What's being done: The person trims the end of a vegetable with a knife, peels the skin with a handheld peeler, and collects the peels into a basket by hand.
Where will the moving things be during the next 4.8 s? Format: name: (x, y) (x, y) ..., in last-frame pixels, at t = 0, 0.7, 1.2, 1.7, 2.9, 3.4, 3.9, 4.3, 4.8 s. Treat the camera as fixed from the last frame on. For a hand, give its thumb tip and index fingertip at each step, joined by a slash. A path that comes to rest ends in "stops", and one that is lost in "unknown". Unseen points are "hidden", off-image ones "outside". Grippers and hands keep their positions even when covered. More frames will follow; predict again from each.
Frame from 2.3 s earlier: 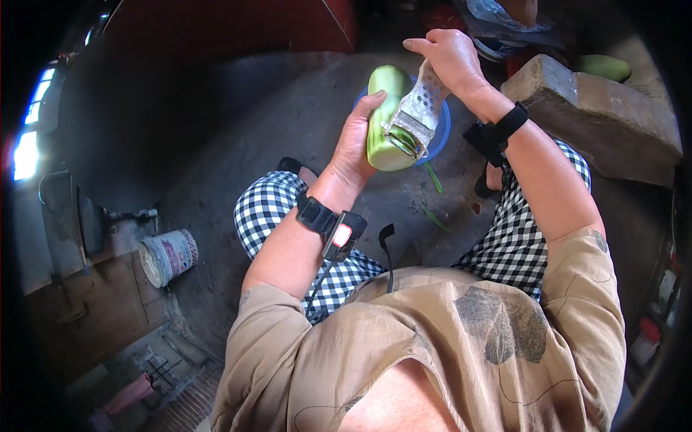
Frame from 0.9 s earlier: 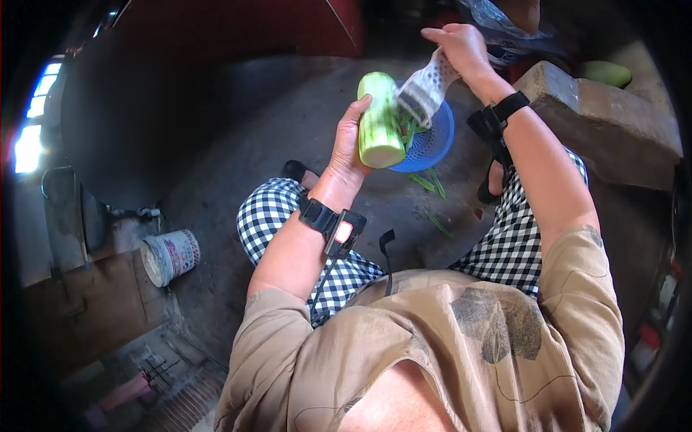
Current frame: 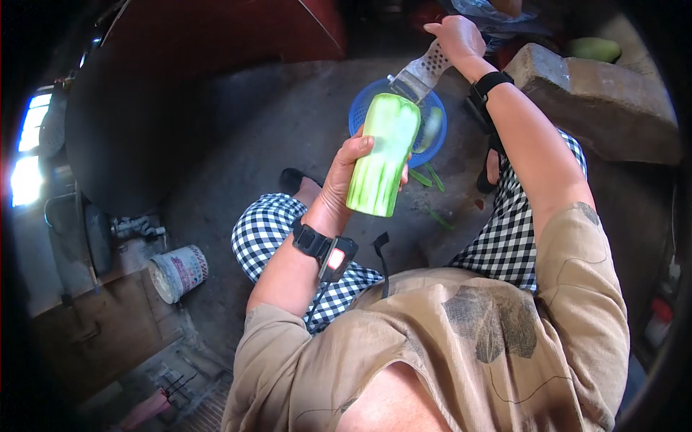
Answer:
pale green peeled gourd: (384, 154) (368, 137) (366, 138) (365, 137) (354, 131) (362, 128) (344, 127) (359, 132) (365, 134)
metal peeler with grater holes: (422, 73) (403, 122) (404, 121) (399, 126) (411, 49) (419, 106) (415, 106) (394, 117) (398, 120)
left hand: (363, 130)/(405, 137) (359, 113)/(381, 108) (358, 117)/(380, 111) (357, 119)/(380, 110) (333, 113)/(376, 106) (351, 108)/(373, 106) (328, 111)/(356, 105) (349, 112)/(370, 106) (356, 113)/(378, 109)
right hand: (426, 24)/(441, 31) (384, 53)/(399, 62) (385, 50)/(399, 58) (378, 58)/(393, 64) (426, 3)/(440, 13) (369, 66)/(379, 73) (399, 59)/(408, 73) (374, 51)/(392, 63) (377, 50)/(398, 60)

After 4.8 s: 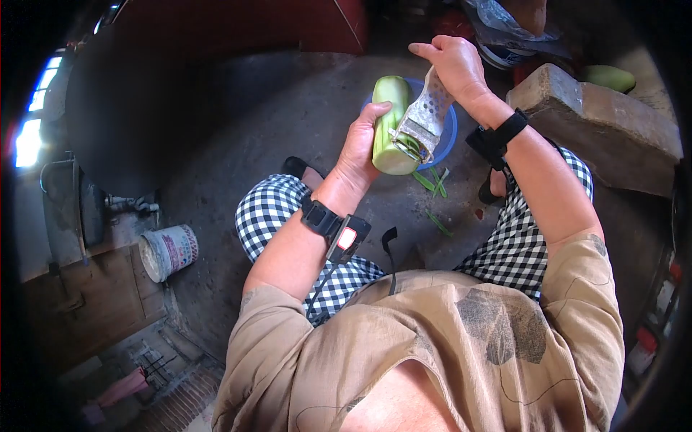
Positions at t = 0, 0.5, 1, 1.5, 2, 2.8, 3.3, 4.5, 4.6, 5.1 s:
pale green peeled gourd: (393, 124) (403, 133) (389, 110) (396, 122) (404, 134) (391, 121) (396, 126) (383, 116) (383, 117) (390, 122)
metal peeler with grater holes: (425, 116) (437, 88) (443, 57) (424, 112) (434, 89) (429, 113) (428, 117) (442, 67) (437, 85) (430, 119)
left hand: (388, 101)/(407, 102) (400, 112)/(426, 118) (375, 94)/(402, 95) (390, 99)/(412, 101) (400, 114)/(418, 117) (387, 98)/(407, 98) (392, 101)/(415, 104) (371, 92)/(397, 94) (373, 93)/(397, 95) (388, 104)/(405, 101)
right hand: (415, 46)/(432, 59) (429, 23)/(443, 37) (460, 11)/(468, 26) (407, 40)/(428, 50) (427, 22)/(438, 29) (419, 43)/(430, 56) (418, 45)/(430, 58) (451, 16)/(459, 31) (438, 24)/(447, 38) (424, 44)/(439, 61)

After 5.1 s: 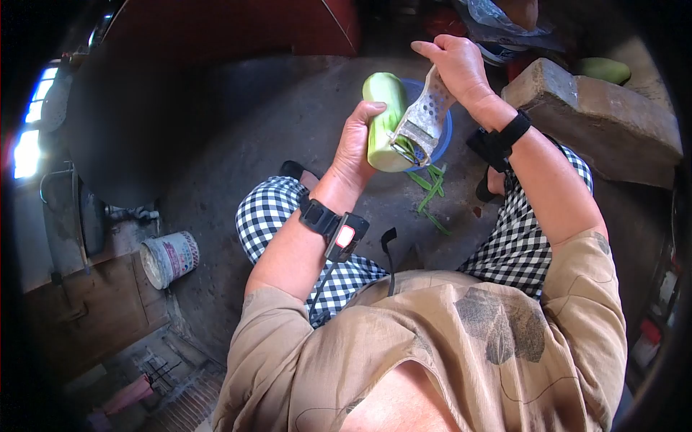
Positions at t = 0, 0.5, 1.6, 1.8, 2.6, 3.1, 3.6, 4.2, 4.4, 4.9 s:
pale green peeled gourd: (386, 121) (392, 129) (391, 129) (394, 130) (379, 113) (381, 117) (374, 120) (382, 126) (386, 128) (397, 138)
metal peeler with grater holes: (425, 117) (423, 111) (419, 121) (417, 121) (434, 60) (453, 105) (424, 115) (415, 119) (416, 121) (421, 98)
left hand: (383, 103)/(400, 100) (387, 111)/(405, 103) (387, 110)/(407, 107) (388, 108)/(415, 110) (362, 91)/(394, 91) (368, 99)/(389, 97) (362, 97)/(383, 97) (376, 101)/(398, 103) (380, 101)/(405, 103) (391, 110)/(420, 118)
right hand: (416, 43)/(432, 59) (414, 40)/(425, 53) (405, 51)/(413, 63) (398, 52)/(412, 63) (436, 14)/(447, 28) (401, 67)/(407, 74) (403, 53)/(421, 67) (396, 52)/(411, 61) (395, 53)/(410, 61) (399, 36)/(414, 44)

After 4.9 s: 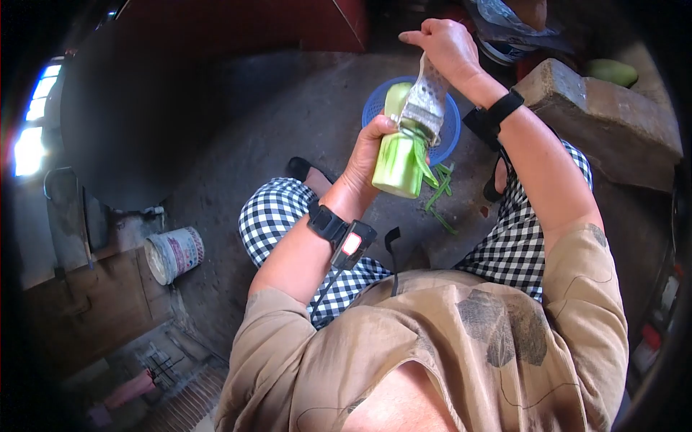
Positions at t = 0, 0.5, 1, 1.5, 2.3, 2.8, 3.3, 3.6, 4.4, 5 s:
pale green peeled gourd: (401, 143) (389, 129) (386, 121) (374, 115) (392, 136) (405, 151) (383, 123) (382, 124) (401, 146) (392, 121)
metal peeler with grater holes: (426, 99) (438, 54) (438, 121) (454, 113) (424, 124) (432, 98) (435, 65) (421, 110) (429, 94) (448, 66)
left hand: (395, 115)/(425, 121) (380, 106)/(410, 102) (378, 95)/(396, 94) (362, 90)/(383, 94) (393, 109)/(413, 109) (402, 132)/(422, 106) (370, 102)/(397, 102) (371, 100)/(392, 97) (392, 121)/(435, 133) (381, 106)/(409, 102)
right hand: (404, 35)/(420, 43) (452, 12)/(466, 22) (392, 77)/(400, 88) (428, 75)/(432, 84) (396, 54)/(421, 63) (412, 37)/(428, 47) (439, 19)/(451, 34) (399, 48)/(415, 58) (412, 30)/(429, 44) (426, 23)/(440, 38)

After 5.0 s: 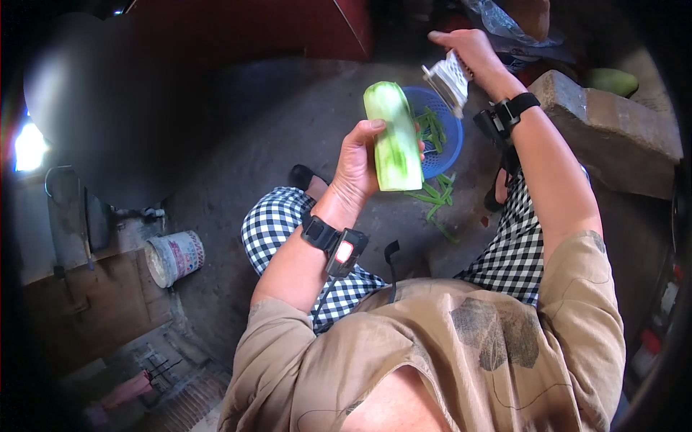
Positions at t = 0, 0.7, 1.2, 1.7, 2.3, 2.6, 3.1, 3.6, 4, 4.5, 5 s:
pale green peeled gourd: (394, 136) (401, 151) (396, 150) (405, 169) (403, 170) (404, 170) (401, 176) (406, 178) (417, 168) (414, 161) (415, 171)
metal peeler with grater holes: (450, 80) (475, 151) (444, 122) (435, 96) (433, 107) (441, 90) (440, 112) (437, 124) (436, 126) (442, 119) (454, 113)
left hand: (383, 121)/(411, 117) (399, 136)/(422, 135) (394, 136)/(416, 134) (412, 163)/(426, 157) (411, 165)/(426, 157) (417, 169)/(423, 150) (418, 178)/(421, 153) (416, 186)/(409, 153) (414, 180)/(403, 151) (411, 179)/(402, 150) (414, 191)/(410, 154)
right hand: (430, 36)/(443, 52) (417, 101)/(416, 100) (425, 62)/(435, 79) (430, 46)/(446, 61) (416, 49)/(432, 57) (438, 38)/(449, 48) (425, 55)/(441, 61) (424, 67)/(442, 71) (426, 72)/(440, 72) (434, 78)/(449, 84) (447, 76)/(459, 78)

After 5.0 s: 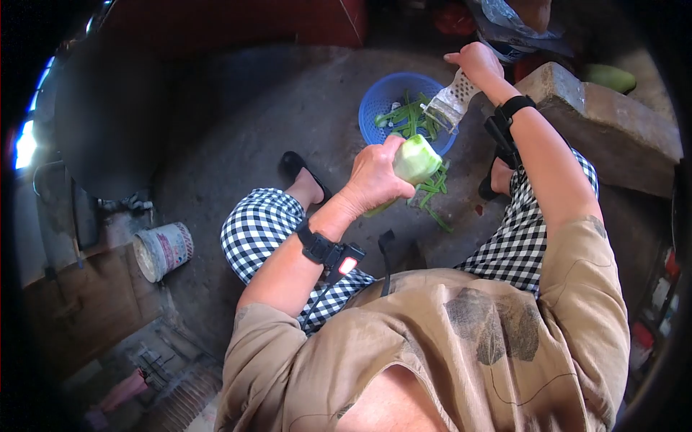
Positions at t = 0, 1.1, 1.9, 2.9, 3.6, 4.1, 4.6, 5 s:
pale green peeled gourd: (410, 165) (406, 171) (392, 161) (406, 168) (397, 157) (413, 173) (396, 181) (393, 166)
metal peeler with grater holes: (453, 100) (444, 103) (445, 99) (468, 120) (465, 118) (440, 120) (424, 118) (428, 114)
left hand: (409, 188)/(404, 146) (415, 182)/(423, 150) (342, 110)/(417, 130) (381, 127)/(417, 138) (380, 123)/(424, 143) (422, 147)/(430, 141) (418, 175)/(401, 141) (408, 172)/(391, 134)
right hand: (447, 60)/(460, 63) (445, 53)/(457, 63) (445, 53)/(455, 67) (409, 101)/(419, 122) (418, 92)/(423, 111) (412, 88)/(410, 108) (416, 60)/(436, 63) (421, 65)/(437, 66)

